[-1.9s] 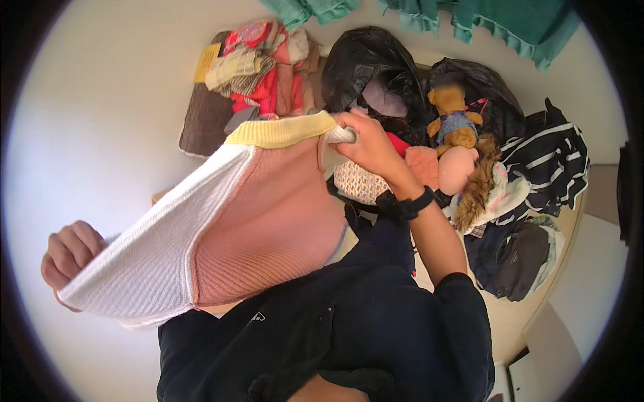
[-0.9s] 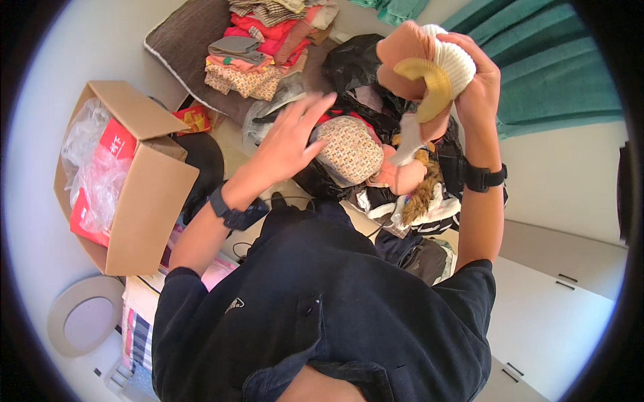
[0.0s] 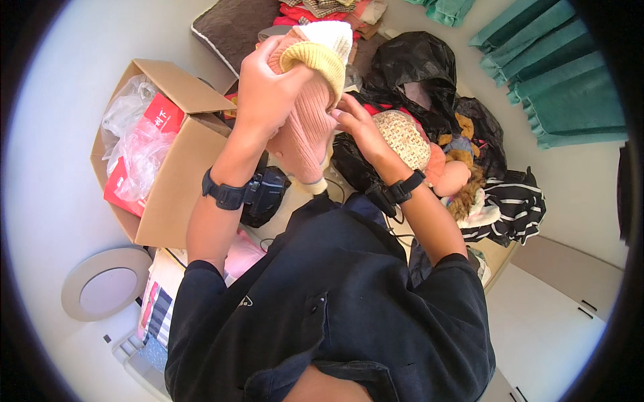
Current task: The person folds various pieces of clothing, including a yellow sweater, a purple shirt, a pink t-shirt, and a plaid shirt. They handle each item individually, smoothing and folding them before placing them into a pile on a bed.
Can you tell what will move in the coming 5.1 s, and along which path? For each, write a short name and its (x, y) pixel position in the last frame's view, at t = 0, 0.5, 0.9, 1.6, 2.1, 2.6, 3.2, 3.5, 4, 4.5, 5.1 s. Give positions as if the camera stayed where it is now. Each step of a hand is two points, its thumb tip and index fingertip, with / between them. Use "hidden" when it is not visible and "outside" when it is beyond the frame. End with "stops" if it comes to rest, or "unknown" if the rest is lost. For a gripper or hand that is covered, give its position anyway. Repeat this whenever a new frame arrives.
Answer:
peach knit cardigan with white sleeves and yellow collar: (310, 106) (321, 121) (352, 131) (380, 167) (417, 160) (375, 123) (298, 78) (277, 68) (320, 86) (360, 122) (378, 172)
left hand: (310, 62)/(306, 42) (263, 93)/(259, 65) (282, 101)/(284, 91) (333, 178)/(337, 177) (378, 180)/(400, 154) (306, 61)/(301, 57) outside outside (220, 46)/(214, 44) (282, 90)/(282, 89) (325, 153)/(327, 146)
right hand: (332, 113)/(332, 90) (405, 93)/(400, 87) (436, 123)/(435, 110) (430, 161)/(436, 161) (438, 167)/(449, 159) (441, 156)/(445, 158) (373, 164)/(357, 123) (328, 131)/(330, 108) (464, 93)/(456, 81) (450, 127)/(456, 130) (429, 186)/(426, 192)

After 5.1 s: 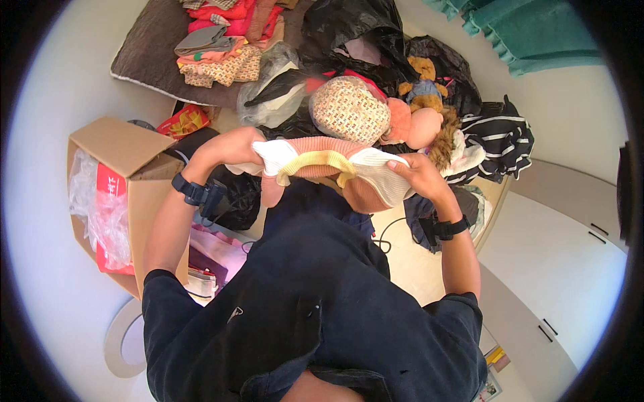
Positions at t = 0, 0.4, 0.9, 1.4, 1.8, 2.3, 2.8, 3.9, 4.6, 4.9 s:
peach knit cardigan with white sleeves and yellow collar: (327, 166) (365, 115) (366, 114) (366, 110) (366, 106) (368, 115) (374, 112) (355, 110) (344, 110) (341, 107)
left hand: (263, 166)/(265, 156) (333, 85)/(325, 80) (340, 106)/(334, 84) (344, 103)/(341, 91) (368, 95)/(366, 87) (374, 111)/(378, 100) (364, 106)/(368, 95) (307, 93)/(302, 83) (306, 95)/(301, 100) (302, 89)/(292, 86)
right hand: (390, 164)/(389, 168) (415, 110)/(414, 114) (397, 142)/(405, 133) (388, 131)/(391, 135) (372, 90)/(374, 90) (405, 136)/(415, 136) (446, 135)/(448, 136) (363, 95)/(362, 85) (362, 95)/(363, 88) (353, 98)/(354, 89)

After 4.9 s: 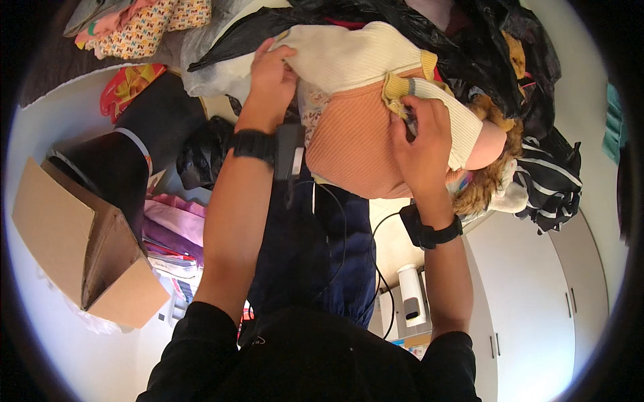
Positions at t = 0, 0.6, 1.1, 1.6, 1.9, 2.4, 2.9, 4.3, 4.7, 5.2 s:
peach knit cardigan with white sleeves and yellow collar: (367, 116) (420, 123) (403, 133) (404, 128) (465, 144) (461, 118) (422, 117) (260, 7) hidden outside
left hand: (293, 49)/(276, 36) (443, 177)/(463, 163) (409, 130)/(418, 111) (386, 59)/(376, 34) (412, 53)/(412, 8) (422, 17)/outside (343, 127)/(344, 122) (173, 15)/outside unknown
right hand: (399, 118)/(407, 101) (492, 181)/(492, 171) (452, 104)/(462, 89) (438, 115)/(437, 84) (499, 157)/(497, 127) (514, 116)/(524, 107) (439, 181)/(457, 157) (420, 82)/(432, 56) unknown

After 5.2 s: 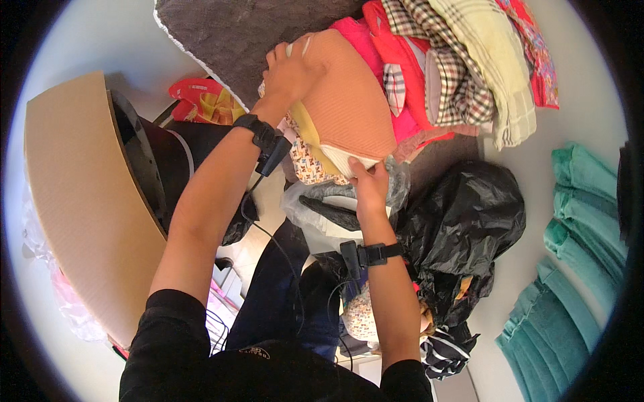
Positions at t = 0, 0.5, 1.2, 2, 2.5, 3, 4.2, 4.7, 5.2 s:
peach knit cardigan with white sleeves and yellow collar: (342, 100) (372, 116) (399, 264) (315, 257) (298, 247) (309, 251) (292, 257) (302, 281) (315, 313)
folded gray pants: (325, 66) (325, 66) (325, 66) (336, 78) (375, 85) (360, 94) (454, 201) (444, 274) (400, 227)
left hand: (324, 66)/(302, 36) (360, 85)/(355, 61) (408, 322)/(422, 311) (327, 292)/(322, 279) (319, 291)/(312, 279) (324, 293)/(319, 281) (308, 296)/(301, 286) (296, 297)/(289, 291) (292, 331)/(278, 324)
right hand: (351, 158)/(362, 148) (360, 164)/(363, 156) (367, 243)/(370, 236) (326, 101)/(346, 67) (371, 62)/(371, 60) (362, 85)/(365, 62) (505, 287)/(548, 247) (465, 298)/(470, 284) (343, 266)/(365, 218)

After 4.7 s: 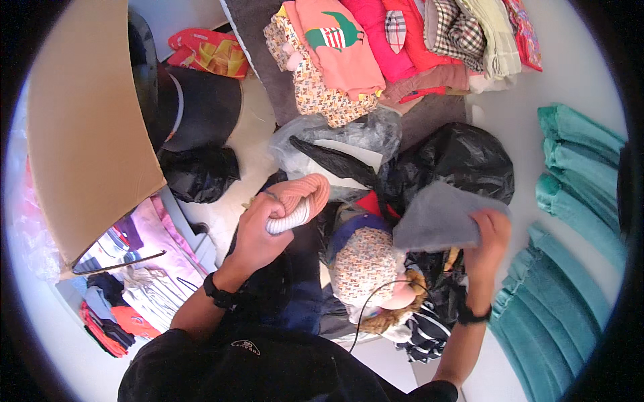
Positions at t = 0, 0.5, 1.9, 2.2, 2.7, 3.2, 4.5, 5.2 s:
peach knit cardigan with white sleeves and yellow collar: (297, 199) (330, 176) (348, 48) (348, 47) (341, 25) stops
folded gray pants: (443, 216) (391, 180) (391, 180) (391, 180) (391, 180) (391, 180) hidden hidden
light purple fleece shirt: hidden hidden hidden hidden (437, 225) (437, 225) (456, 291) outside
left hand: (286, 226)/(280, 214) (293, 227)/(279, 200) (340, 39)/(343, 10) (337, 36)/(341, 7) (375, 103)/(393, 91) (409, 242)/(415, 241) (478, 291)/(481, 289) unknown
right hand: (470, 235)/(475, 217) (339, 196)/(365, 147) (345, 71)/(364, 57) (347, 82)/(370, 69) (395, 237)/(410, 229) (405, 286)/(414, 280) (400, 324)/(411, 317) (424, 366)/(445, 361)

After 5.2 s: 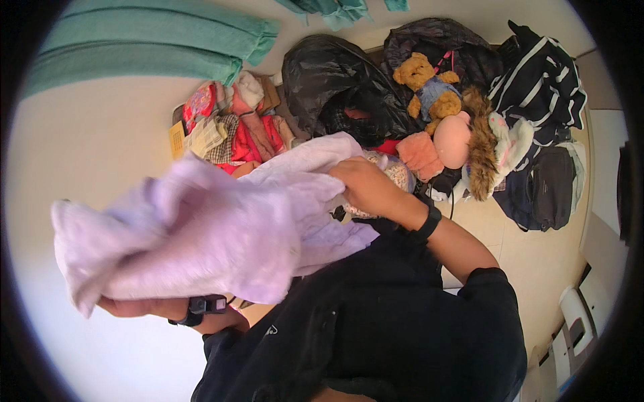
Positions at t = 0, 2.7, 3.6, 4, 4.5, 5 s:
light purple fleece shirt: (221, 226) (296, 357) (298, 357) (303, 344) (329, 329) (347, 210)
left hand: (99, 300)/(85, 265) (230, 354)/(208, 340) (263, 382)/(255, 373) (266, 362)/(260, 355) (272, 338)/(265, 332) (273, 202)/(280, 199)

